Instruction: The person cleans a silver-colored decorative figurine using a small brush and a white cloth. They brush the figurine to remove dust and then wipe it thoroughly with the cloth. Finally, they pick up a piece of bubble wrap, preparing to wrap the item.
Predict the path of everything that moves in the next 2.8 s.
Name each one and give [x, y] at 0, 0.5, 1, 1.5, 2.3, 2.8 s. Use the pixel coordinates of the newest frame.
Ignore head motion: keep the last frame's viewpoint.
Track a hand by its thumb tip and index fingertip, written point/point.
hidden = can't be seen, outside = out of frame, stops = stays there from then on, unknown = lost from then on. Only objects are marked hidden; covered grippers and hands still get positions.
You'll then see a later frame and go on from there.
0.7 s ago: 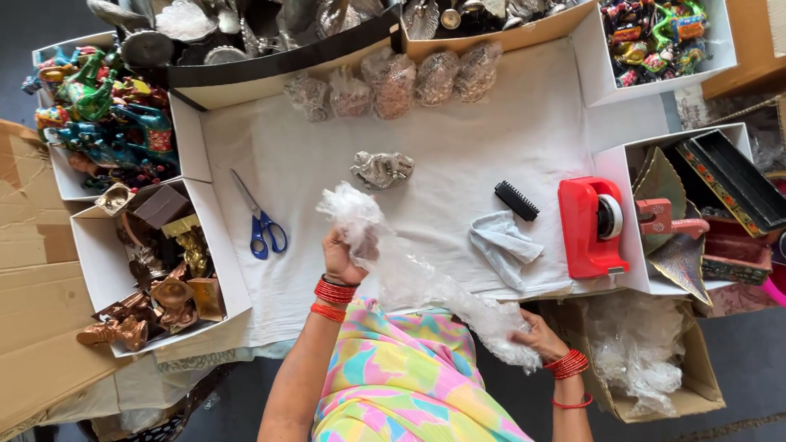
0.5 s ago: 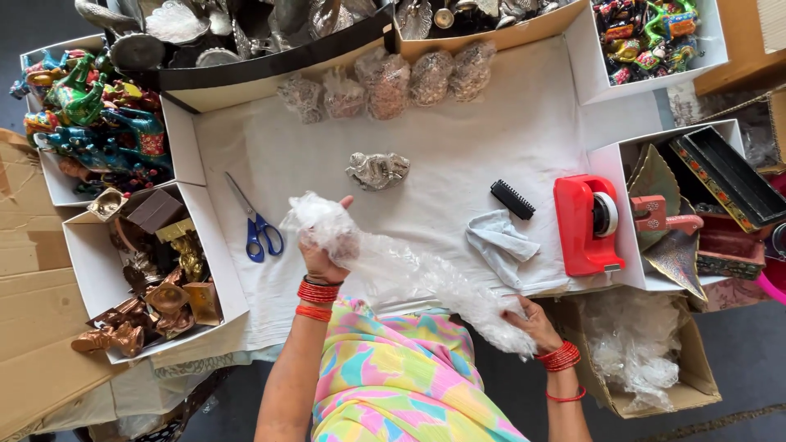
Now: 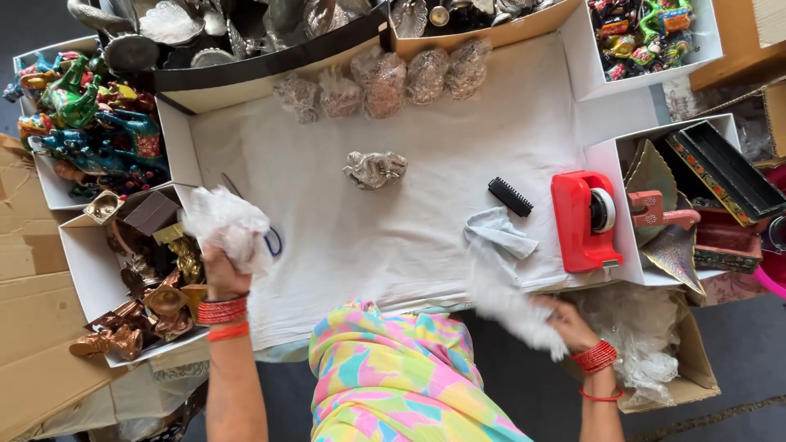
crumpled bubble wrap sheet: [228, 226] [266, 219] [288, 206] [322, 208] [327, 193] [329, 148]
long bubble wrap piece: [516, 313] [634, 326] hidden hidden hidden hidden
left hand: [215, 231]/[232, 224] [249, 231]/[269, 215] [304, 248]/[305, 197] [353, 225]/[350, 196] [303, 152]/[302, 149] [312, 121]/[303, 111]
right hand: [546, 324]/[533, 308] [627, 325]/[650, 319] [569, 321]/[569, 315] [373, 233]/[381, 200] [429, 173]/[420, 159] [386, 156]/[394, 135]

